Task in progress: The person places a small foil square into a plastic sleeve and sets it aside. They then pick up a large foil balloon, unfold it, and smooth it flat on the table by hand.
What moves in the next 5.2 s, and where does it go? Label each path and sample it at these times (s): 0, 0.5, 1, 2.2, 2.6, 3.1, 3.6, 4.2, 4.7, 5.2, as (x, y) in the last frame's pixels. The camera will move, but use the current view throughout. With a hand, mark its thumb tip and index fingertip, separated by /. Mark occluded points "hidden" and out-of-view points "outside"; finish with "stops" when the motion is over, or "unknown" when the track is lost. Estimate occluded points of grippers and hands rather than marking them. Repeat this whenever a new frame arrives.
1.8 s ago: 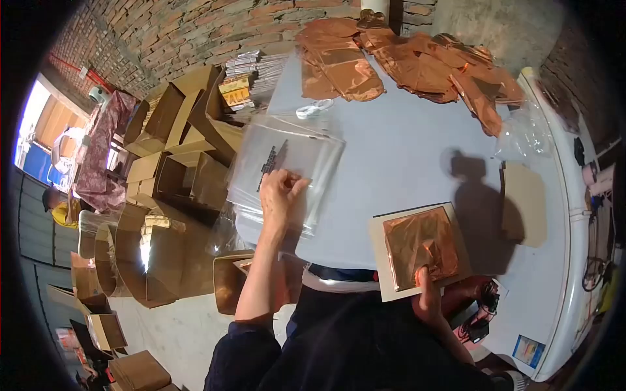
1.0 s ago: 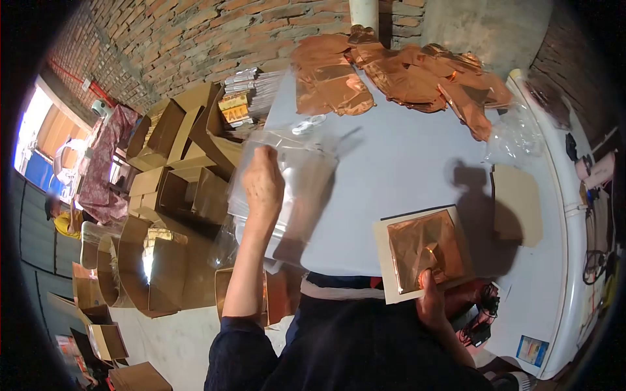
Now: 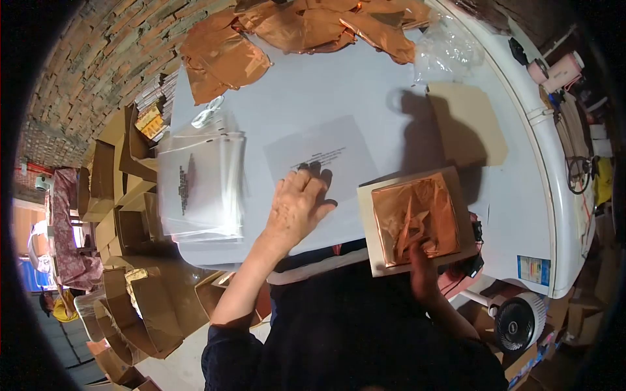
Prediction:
folded copper foil square on cardboard backing: (415, 221) (416, 226) (414, 232) (402, 223) (399, 223) (395, 227) (402, 214) (387, 211) (374, 207) (358, 212)
left hand: (330, 205)/(323, 187) (331, 206)/(325, 196) (338, 214)/(329, 196) (353, 193)/(344, 192) (354, 195)/(345, 196) (353, 197)/(348, 196) (358, 178)/(356, 173) (359, 193)/(353, 189) (345, 186)/(341, 176) (299, 193)/(283, 170)
right hand: (411, 248)/(405, 239) (411, 252)/(404, 243) (412, 256)/(408, 242) (393, 263)/(394, 254) (404, 250)/(396, 245) (409, 244)/(398, 236) (419, 228)/(409, 228) (400, 222)/(392, 232) (377, 228)/(368, 235) (364, 231)/(347, 235)

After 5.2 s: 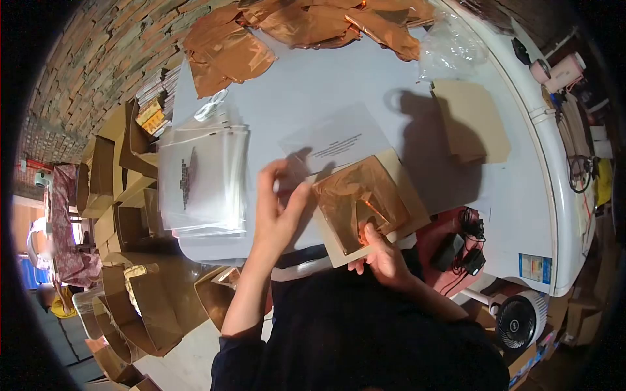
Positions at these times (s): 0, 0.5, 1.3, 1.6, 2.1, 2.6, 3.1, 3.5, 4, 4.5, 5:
folded copper foil square on cardboard backing: (364, 206) (335, 249) (337, 251) (336, 254) (338, 256) (339, 245) (335, 231) (331, 224) (333, 218) stops
clear plastic sleeve with printed warning: (338, 160) (316, 201) (319, 200) (328, 203) (333, 211) (333, 210) (332, 199) (322, 192) stops
thin clear plastic straw: hidden hidden hidden hidden hidden hidden hidden hidden hidden (444, 24) (402, 209)
left hand: (305, 186)/(289, 162) (292, 262)/(285, 239) (295, 266)/(305, 257) (297, 269)/(303, 251) (303, 272)/(307, 250) (301, 267)/(313, 265) (303, 262)/(313, 251) (294, 261)/(301, 252) (312, 272)/(314, 260) (311, 267)/(313, 252) (309, 265)/(311, 251)
right hand: (370, 225)/(352, 229) (369, 283)/(359, 267) (392, 240)/(384, 234) (390, 247)/(388, 249) (384, 254)/(383, 250) (375, 274)/(393, 238) (339, 276)/(330, 241) (412, 150)/(414, 126) (446, 55)/(441, 52) (452, 36)/(449, 32) (420, 228)/(418, 217)

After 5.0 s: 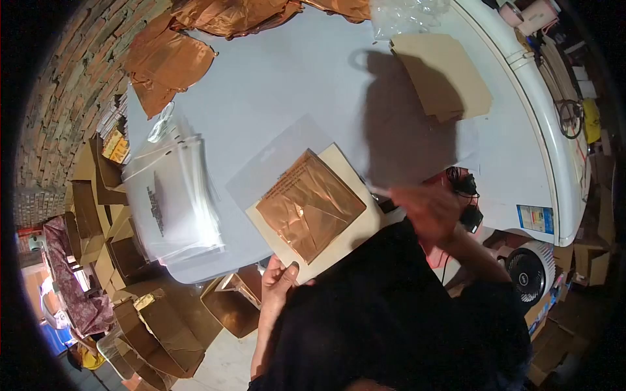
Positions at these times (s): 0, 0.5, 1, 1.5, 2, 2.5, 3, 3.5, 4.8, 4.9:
folded copper foil square on cardboard backing: (311, 207) (310, 210) (324, 234) (321, 238) (317, 235) (312, 221) (305, 204) (302, 202) (302, 208) (303, 208)
clear plastic sleeve with printed warning: (293, 182) (293, 186) (316, 208) (314, 209) (309, 218) (307, 212) (302, 199) (300, 199) (301, 206) (302, 206)
thin clear plastic straw: (379, 190) (354, 196) hidden hidden hidden hidden hidden hidden hidden hidden
left hand: (294, 265)/(294, 249) (295, 268)/(295, 251) (295, 286)/(298, 262) (285, 277)/(286, 255) (296, 300)/(292, 272) (292, 284)/(292, 266) (295, 266)/(292, 252) (292, 263)/(298, 254) (287, 275)/(286, 259) (284, 272)/(283, 259)
right hand: (403, 206)/(397, 197) (373, 224)/(371, 212) (384, 230)/(383, 210) (376, 245)/(375, 251) (374, 268)/(367, 242) (368, 252)/(362, 242) (361, 232)/(354, 230) (365, 230)/(375, 209) (379, 232)/(380, 215) (380, 232)/(380, 215)

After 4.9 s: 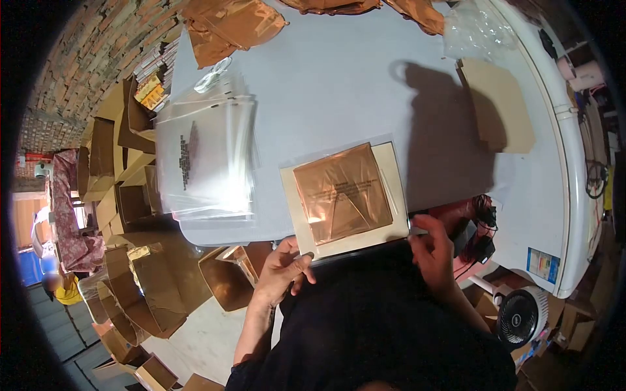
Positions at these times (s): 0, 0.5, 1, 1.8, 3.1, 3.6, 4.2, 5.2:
folded copper foil square on cardboard backing: (344, 196) (343, 196) (342, 199) (340, 189) (333, 143) stops
clear plastic sleeve with printed warning: (344, 195) (343, 194) (342, 198) (340, 189) (333, 146) stops
left hand: (309, 257)/(309, 243) (311, 254)/(315, 244) (313, 262)/(312, 245) (306, 244)/(303, 233) (354, 163)/(343, 120) stops
right hand: (413, 238)/(417, 222) (399, 236)/(396, 228) (397, 243)/(396, 226) (394, 228)/(394, 220) (391, 196)/(389, 181) (391, 205)/(393, 196) (399, 220)/(402, 206) (398, 201)/(401, 199)

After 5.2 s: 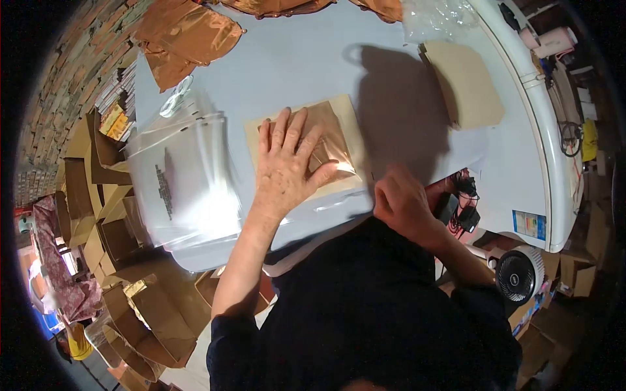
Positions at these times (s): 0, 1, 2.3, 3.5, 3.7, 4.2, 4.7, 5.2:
folded copper foil square on cardboard backing: (308, 150) (315, 162) stops
clear plastic sleeve with printed warning: (309, 153) (316, 166) stops
left hand: (336, 164)/(320, 124) (343, 179)/(325, 137) (302, 237)/(300, 233) (305, 237)/(299, 221) (307, 235)/(297, 217) (299, 234)/(297, 224) (290, 220)/(285, 219) (286, 217)/(284, 212)
right hand: (381, 193)/(383, 191) (399, 227)/(392, 204) (382, 210)/(378, 207) (379, 208)/(376, 207) (381, 208)/(375, 207) (381, 207)/(379, 203) (380, 197)/(380, 193) (376, 188)/(381, 186)

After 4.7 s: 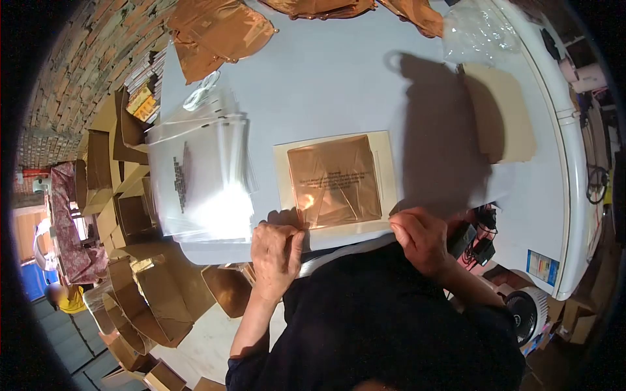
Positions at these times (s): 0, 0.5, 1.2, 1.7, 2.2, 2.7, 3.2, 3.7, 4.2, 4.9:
folded copper foil square on cardboard backing: (335, 184) (334, 184) (321, 199) (316, 209) (265, 221) (230, 264) (219, 279) hidden hidden hidden
clear plastic sleeve with printed warning: (335, 185) (334, 185) (321, 199) (316, 209) (265, 221) (230, 264) (219, 279) hidden hidden hidden
large copper foil balloon: (321, 9) (321, 9) (321, 9) (321, 9) (321, 9) (321, 9) outside outside (276, 2) outside
left hand: (300, 234)/(295, 233) (297, 230)/(295, 226) (301, 252)/(293, 245) (306, 262)/(313, 260) (256, 279)/(258, 274) (202, 307)/(205, 305) (233, 285)/(236, 286) (223, 288)/(225, 289) (149, 268)/(144, 264) (296, 37)/(289, 29)
right hand: (395, 225)/(395, 221) (392, 215)/(397, 214) (389, 211)/(393, 199) (387, 214)/(392, 198) (346, 244)/(342, 231) (338, 20)/(331, 12) (336, 10)/(335, 7) outside (336, 50)/(354, 45) (338, 39)/(334, 13)

